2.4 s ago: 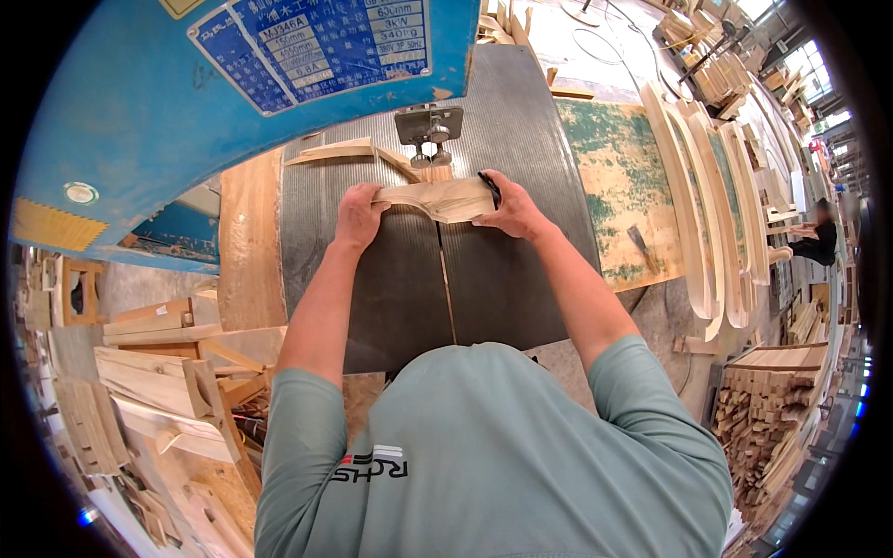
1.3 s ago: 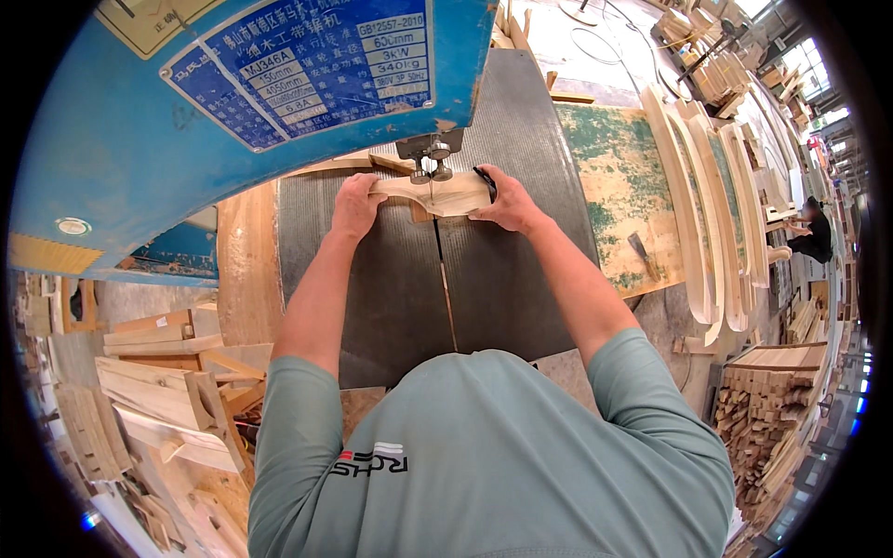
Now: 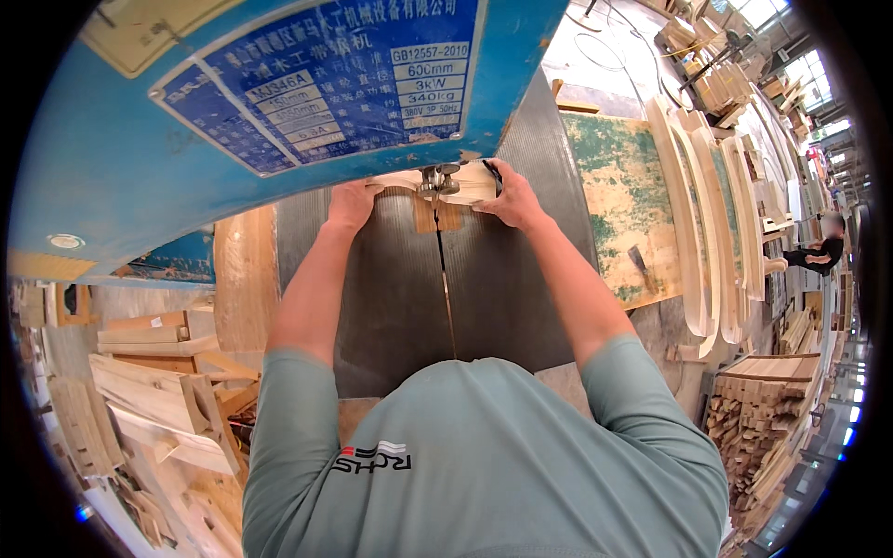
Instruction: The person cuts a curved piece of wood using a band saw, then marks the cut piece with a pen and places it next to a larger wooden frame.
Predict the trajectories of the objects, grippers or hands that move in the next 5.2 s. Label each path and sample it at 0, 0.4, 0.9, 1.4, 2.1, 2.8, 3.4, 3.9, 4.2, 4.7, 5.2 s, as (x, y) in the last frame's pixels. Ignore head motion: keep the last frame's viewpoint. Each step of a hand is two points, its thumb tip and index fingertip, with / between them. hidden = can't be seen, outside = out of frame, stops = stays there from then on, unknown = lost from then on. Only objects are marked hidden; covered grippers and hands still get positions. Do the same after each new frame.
small curved wood piece: (399, 180) (385, 249) (390, 313) (411, 317) (455, 294) (449, 262) (450, 268) (456, 251) (456, 248) stops
short wooden block offcut: (472, 183) (513, 269) (619, 248) (607, 240) (619, 253) stops
black marker pen: (494, 174) (545, 260) (638, 261) (629, 244) (492, 321) (605, 244) hidden hidden hidden hidden hidden
left hand: (379, 191)/(374, 175) (361, 264)/(358, 251) (364, 323)/(357, 303) (410, 352)/(393, 339) (473, 309)/(474, 320) (471, 275)/(472, 287) (470, 278)/(471, 292) (475, 259)/(477, 273) (473, 255)/(476, 268) stops
right hand: (479, 208)/(490, 165) (525, 291)/(538, 243) (607, 265)/(634, 252) (608, 256)/(631, 242) (485, 326)/(486, 305) (602, 249)/(603, 247) (597, 238)/(599, 230) (487, 276)/(486, 259) (485, 270)/(483, 255) (484, 267)/(481, 253) (484, 262)/(481, 249)

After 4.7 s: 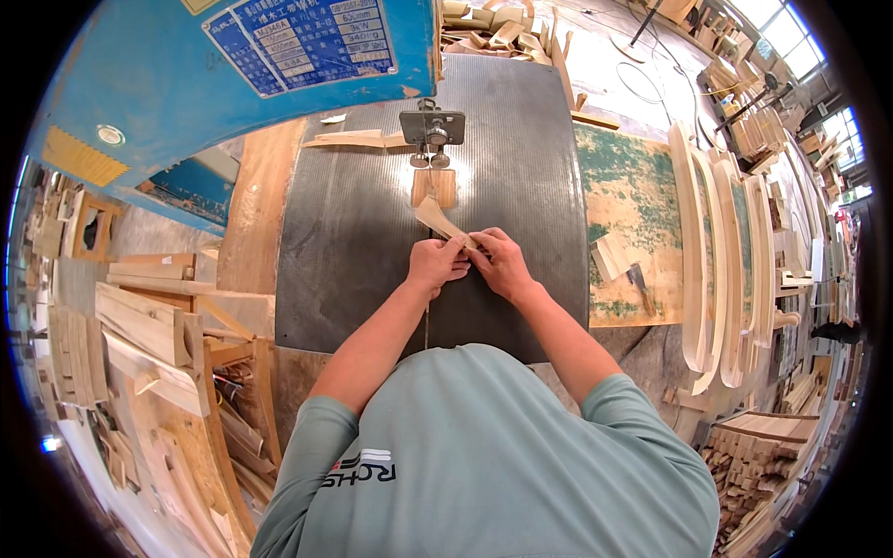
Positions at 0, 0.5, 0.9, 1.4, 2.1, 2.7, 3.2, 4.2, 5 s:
small curved wood piece: (445, 226) (444, 223) (446, 228) (444, 221) (440, 218) (437, 214) (431, 206) (436, 194) (438, 200)
left hand: (462, 234)/(464, 251) (461, 232)/(463, 248) (465, 237)/(466, 255) (464, 232)/(465, 249) (452, 230)/(454, 247) (428, 221)/(430, 234) (408, 177)/(412, 176) (427, 165)/(422, 172) (434, 171)/(429, 177)
right hand: (470, 249)/(470, 237) (471, 246)/(470, 234) (474, 253)/(473, 239) (473, 247)/(473, 233) (459, 246)/(460, 231) (446, 242)/(450, 228) (437, 240)/(447, 227) (439, 224)/(448, 213) (446, 171)/(451, 165)

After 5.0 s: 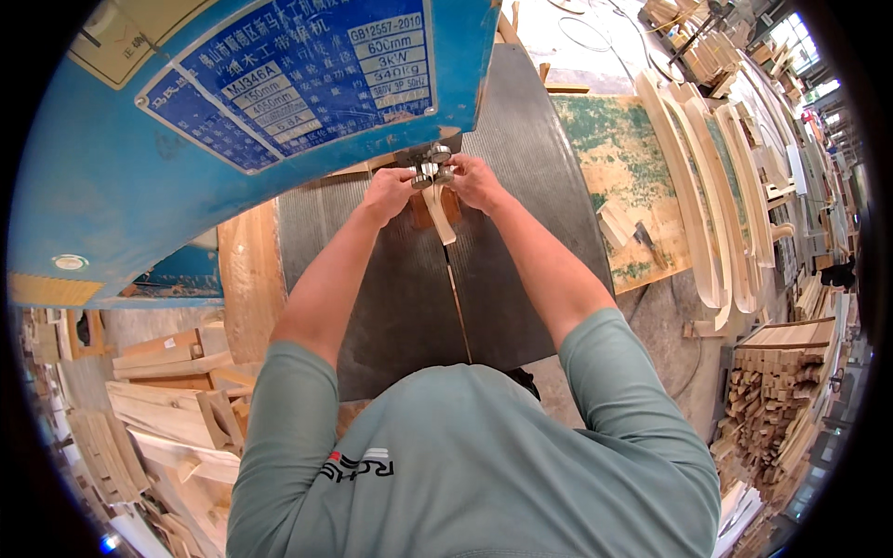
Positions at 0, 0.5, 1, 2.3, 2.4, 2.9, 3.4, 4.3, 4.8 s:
small curved wood piece: (435, 209) (433, 204) (434, 198) (503, 172) (513, 182) (433, 326) (333, 471) (264, 533) (251, 520)
left hand: (425, 181)/(420, 187) (414, 172)/(409, 171) (409, 166)/(403, 162) (357, 169)/(359, 171) (354, 178)/(357, 180) (404, 348)/(399, 332) (336, 488)/(324, 483) (274, 550)/(266, 551) (257, 539)/(233, 532)
right hand: (436, 177)/(439, 169) (437, 168)/(443, 164) (437, 163)/(446, 161) (519, 160)/(523, 163) (536, 171)/(539, 175) (464, 340)/(474, 324) (365, 469)/(354, 457) (269, 526)/(268, 520) (257, 517)/(257, 513)

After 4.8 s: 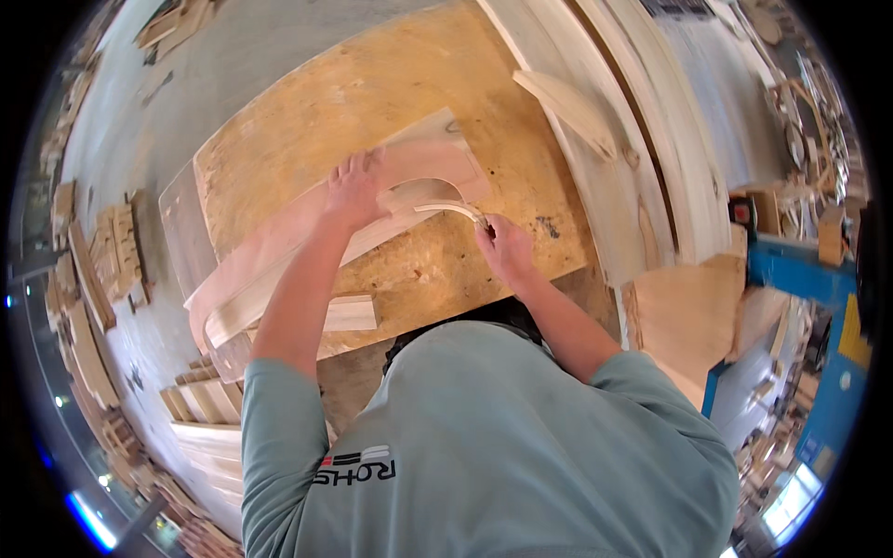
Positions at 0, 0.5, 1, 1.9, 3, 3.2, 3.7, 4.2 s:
small curved wood piece: (451, 206) (436, 182) stops
left hand: (384, 206)/(378, 149) (381, 190)/(381, 144) (387, 193)/(383, 146) (397, 192)/(382, 149) stops
right hand: (478, 229)/(485, 226) (461, 205)/(471, 207) (461, 204)/(472, 211) (459, 201)/(462, 199) (458, 191)/(464, 181) stops

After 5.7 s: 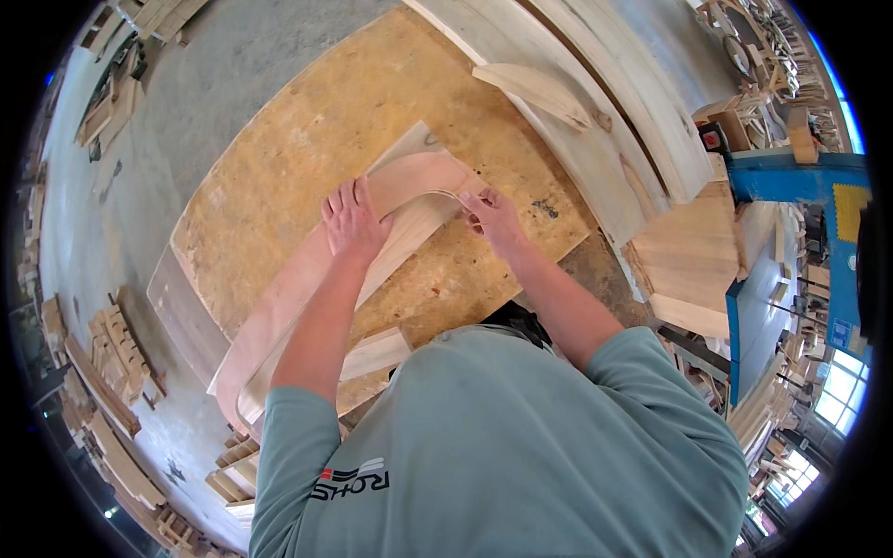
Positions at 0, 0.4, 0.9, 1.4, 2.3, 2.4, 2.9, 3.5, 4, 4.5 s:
long pinkish curved wooden template: (313, 257) (299, 272) (321, 259) (346, 257) (316, 296) (305, 292) (306, 295) (330, 271) (326, 259) (315, 256)
left hand: (390, 214)/(359, 176) (382, 234)/(332, 187) (362, 257)/(317, 218) (368, 264)/(317, 223) (297, 342)/(257, 306) (294, 341)/(259, 308) (295, 342)/(266, 309) (289, 348)/(257, 313) (314, 307)/(282, 269) (315, 296)/(281, 263)
right hand: (465, 193)/(466, 198) (490, 180)/(498, 176) (506, 182)/(512, 175) (460, 194)/(479, 166) (413, 244)/(377, 189) (373, 272)/(331, 228) (340, 260)/(315, 243) (325, 265)/(307, 247) (463, 186)/(471, 152) (458, 214)/(474, 198)

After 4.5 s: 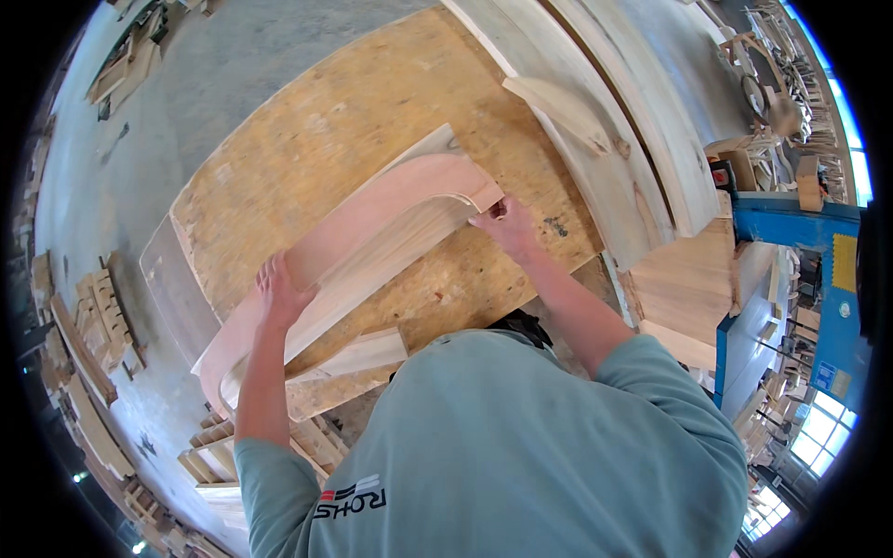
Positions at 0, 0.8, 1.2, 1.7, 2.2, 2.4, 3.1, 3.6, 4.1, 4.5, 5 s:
long pinkish curved wooden template: (320, 247) (313, 248) (312, 249) (313, 247) (313, 248) (313, 248) (316, 243) (323, 244) (322, 265) (328, 267) (315, 277)
right hand: (469, 222)/(485, 207) (454, 201)/(472, 184) (453, 203)/(478, 186) (454, 203)/(479, 186) (451, 201)/(479, 185) (451, 201)/(480, 185) (474, 222)/(488, 193) (472, 209)/(488, 164) (471, 216)/(486, 171) (478, 216)/(487, 169) (479, 210)/(486, 168)

